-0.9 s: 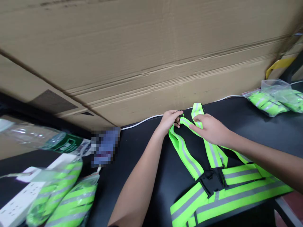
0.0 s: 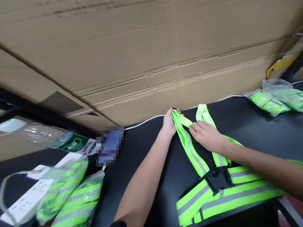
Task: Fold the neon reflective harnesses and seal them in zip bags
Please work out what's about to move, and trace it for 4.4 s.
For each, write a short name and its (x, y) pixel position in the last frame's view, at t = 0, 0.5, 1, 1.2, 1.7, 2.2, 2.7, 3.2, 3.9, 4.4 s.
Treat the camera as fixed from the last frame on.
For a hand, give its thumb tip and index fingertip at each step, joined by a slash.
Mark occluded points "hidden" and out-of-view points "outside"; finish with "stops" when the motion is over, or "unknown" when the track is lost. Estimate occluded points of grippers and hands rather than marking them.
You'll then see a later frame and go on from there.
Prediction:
neon green reflective harness: (216, 168) (217, 168) (218, 167) (217, 168) (217, 165) (219, 166) (219, 165) (220, 166) (220, 162) (220, 163)
left hand: (172, 108)/(178, 109) (168, 109)/(176, 110) (178, 110)/(178, 109) (174, 110)/(177, 109) (169, 108)/(176, 105) (183, 110)/(181, 109) (183, 111)/(180, 108) (180, 110)/(179, 108) (179, 112)/(179, 110) (177, 116)/(177, 114)
right hand: (197, 131)/(193, 130) (193, 132)/(196, 135) (192, 128)/(192, 123) (194, 129)/(195, 129) (195, 131)/(193, 132) (202, 129)/(203, 134) (202, 128)/(202, 129) (197, 126)/(196, 123) (201, 120)/(195, 117) (197, 129)/(194, 120)

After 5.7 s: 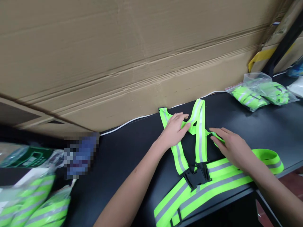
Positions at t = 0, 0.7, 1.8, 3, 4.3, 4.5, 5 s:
neon green reflective harness: (199, 163) (202, 161) (202, 160) (204, 156) (210, 153) (207, 154) (205, 149)
left hand: (190, 124)/(191, 118) (188, 129)/(188, 131) (187, 134)/(189, 134) (196, 196)/(193, 175) (241, 209)/(238, 196) (266, 206)/(264, 183) (256, 190)/(250, 164)
right hand: (214, 137)/(211, 131) (212, 135)/(218, 140) (238, 150)/(234, 147) (272, 156)/(283, 162) (252, 156)/(246, 146) (245, 153)/(243, 146) (248, 148)/(246, 145)

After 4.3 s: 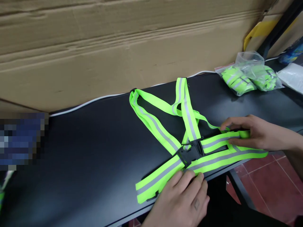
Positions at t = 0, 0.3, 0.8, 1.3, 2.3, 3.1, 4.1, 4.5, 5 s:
neon green reflective harness: (187, 140) (184, 141) (184, 136) (182, 134) (183, 134) (183, 133) (182, 136) (180, 138) (183, 139)
left hand: (210, 195)/(209, 182) (234, 190)/(236, 169) (228, 174)/(226, 151) (226, 175)/(223, 152) (227, 177)/(221, 153) (230, 165)/(223, 143) (228, 143)/(224, 125) (224, 143)/(219, 119) (220, 155)/(219, 134)
right hand: (230, 143)/(225, 133) (223, 140)/(223, 133) (227, 136)/(226, 132) (236, 131)/(236, 126) (227, 129)/(241, 133) (244, 149)/(245, 124) (234, 127)/(239, 121) (233, 130)/(232, 141) (226, 133)/(223, 128)

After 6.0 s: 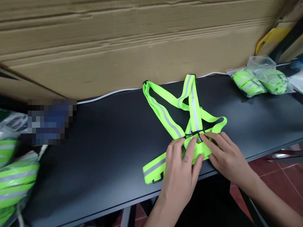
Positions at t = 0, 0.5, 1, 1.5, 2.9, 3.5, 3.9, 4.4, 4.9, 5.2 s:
neon green reflective harness: (188, 131) (187, 129) (187, 129) (186, 129) (184, 128) (184, 127) (187, 124) (186, 125) (182, 126) (182, 126)
left hand: (198, 157)/(198, 140) (191, 155)/(192, 141) (198, 161)/(197, 141) (196, 163)/(197, 146) (156, 178)/(151, 154) (159, 156)/(152, 147) (208, 137)/(202, 131) (198, 142)/(198, 142) (191, 156)/(195, 147) (193, 160)/(195, 150)
right hand: (212, 147)/(201, 137) (204, 147)/(197, 138) (207, 157)/(200, 141) (205, 152)/(196, 145) (188, 173)/(188, 141) (181, 184)/(189, 144) (179, 188)/(187, 149) (207, 156)/(201, 154) (210, 155)/(198, 151) (205, 152)/(203, 136)

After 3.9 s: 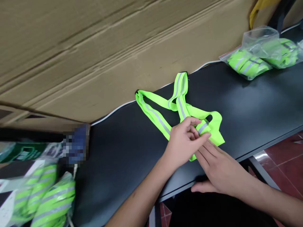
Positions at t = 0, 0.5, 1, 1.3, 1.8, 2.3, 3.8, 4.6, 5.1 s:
neon green reflective harness: (186, 123) (185, 124) (182, 126) (182, 126) (176, 130) (179, 133) (187, 145) (187, 144) (188, 162)
left hand: (209, 133)/(202, 128) (200, 139)/(200, 139) (195, 154)/(199, 145) (198, 158)/(199, 148) (189, 150)/(192, 144) (194, 173)/(190, 146) (191, 182)/(195, 167) (189, 175)/(190, 158) (186, 196)/(194, 179)
right hand: (189, 187)/(191, 148) (212, 152)/(205, 151) (215, 151)/(201, 149) (209, 148)/(204, 133) (206, 147)/(193, 142) (211, 178)/(194, 151) (219, 166)/(206, 162) (209, 174)/(199, 155) (217, 180)/(203, 170)

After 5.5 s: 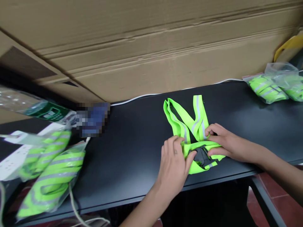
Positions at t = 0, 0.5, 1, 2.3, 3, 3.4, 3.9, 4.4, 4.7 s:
neon green reflective harness: (194, 143) (194, 141) (198, 150) (199, 133) (200, 136) (199, 137) (198, 137) (193, 138) (195, 137)
left hand: (191, 150)/(186, 141) (187, 161)/(193, 147) (188, 170)/(191, 160) (191, 133)/(192, 128) (194, 134)/(191, 130) (189, 121)/(205, 120) (182, 115)/(183, 119) (181, 118)/(184, 119) (182, 121)/(191, 117)
right hand: (207, 154)/(207, 148) (215, 155)/(207, 146) (210, 180)/(207, 156) (205, 132)/(205, 132) (213, 147)/(201, 141) (198, 159)/(194, 142) (197, 162)/(195, 142) (198, 161)/(194, 142) (197, 159)/(194, 142)

